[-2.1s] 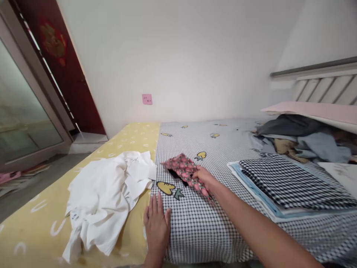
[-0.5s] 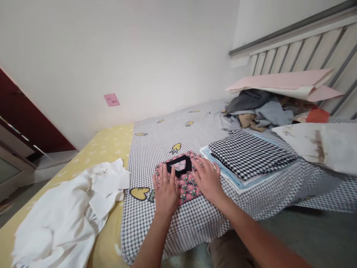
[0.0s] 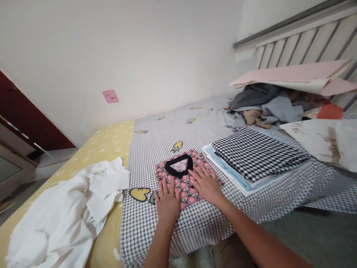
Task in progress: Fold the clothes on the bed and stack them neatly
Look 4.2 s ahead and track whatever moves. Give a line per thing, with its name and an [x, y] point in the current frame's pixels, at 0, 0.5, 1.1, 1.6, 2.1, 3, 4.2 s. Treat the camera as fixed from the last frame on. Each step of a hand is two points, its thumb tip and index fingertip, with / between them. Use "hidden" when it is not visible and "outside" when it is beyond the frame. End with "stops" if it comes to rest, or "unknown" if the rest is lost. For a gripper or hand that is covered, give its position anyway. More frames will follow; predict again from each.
left hand: [178, 190]/[173, 179] [177, 189]/[172, 178] [175, 192]/[169, 181] [174, 207]/[164, 193] [172, 215]/[163, 205] [175, 204]/[170, 208] [175, 201]/[169, 210]
right hand: [191, 179]/[188, 170] [205, 191]/[201, 177] [218, 201]/[215, 186] [219, 202]/[216, 186] [220, 206]/[218, 189] [221, 208]/[213, 201] [215, 182]/[215, 177]

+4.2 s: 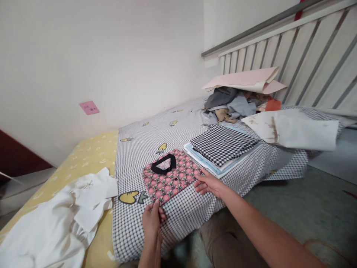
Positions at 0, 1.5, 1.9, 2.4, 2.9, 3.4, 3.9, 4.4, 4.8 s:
left hand: [160, 197]/[156, 207] [156, 201]/[154, 213] [147, 207]/[151, 211] [167, 186]/[166, 177] [171, 186]/[168, 177] [170, 184]/[165, 175] [170, 184]/[165, 176] [167, 187]/[167, 177] [167, 185]/[164, 177]
right hand: [194, 174]/[195, 170] [198, 172]/[199, 177] [197, 176]/[194, 171] [178, 179]/[176, 170] stops

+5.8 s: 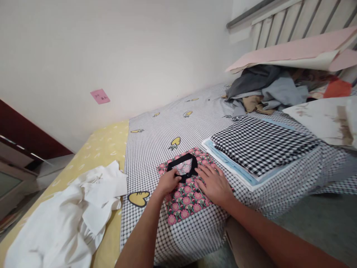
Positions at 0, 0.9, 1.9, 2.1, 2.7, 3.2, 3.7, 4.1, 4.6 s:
left hand: [179, 178]/[180, 177] [185, 175]/[183, 179] [179, 183]/[176, 171] [179, 178]/[173, 169] [177, 215]/[170, 198] [174, 248]/[170, 226] [176, 248]/[171, 226] [175, 249]/[171, 227] [175, 217]/[171, 200]
right hand: [197, 178]/[195, 169] [197, 178]/[194, 169] [197, 178]/[194, 169] [197, 178]/[194, 168] [203, 182]/[200, 171] [231, 212]/[220, 197] [194, 215]/[184, 203] [197, 198]/[195, 194] [197, 201]/[195, 194]

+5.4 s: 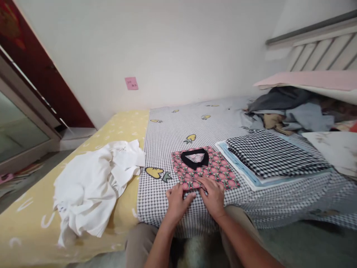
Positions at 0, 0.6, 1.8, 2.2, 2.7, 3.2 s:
left hand: [191, 194]/[189, 189] [185, 182]/[184, 189] [182, 182]/[179, 193] [182, 181]/[178, 192] [183, 187]/[182, 193] [176, 196]/[175, 183]
right hand: [202, 185]/[196, 179] [214, 167]/[211, 160] [215, 171]/[213, 163] [215, 170]/[213, 162] [242, 201]/[235, 192] [235, 213]/[225, 208]

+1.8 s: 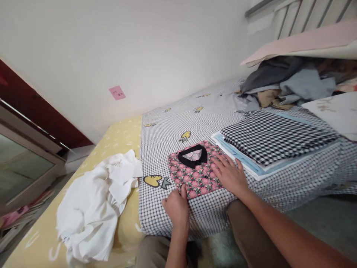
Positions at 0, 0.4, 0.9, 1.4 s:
left hand: [182, 186]/[182, 198] [182, 186]/[181, 197] [184, 192]/[185, 197] [178, 203]/[175, 190]
right hand: [214, 167]/[211, 158] [214, 167]/[211, 158] [247, 196]/[238, 187] [241, 211]/[231, 207]

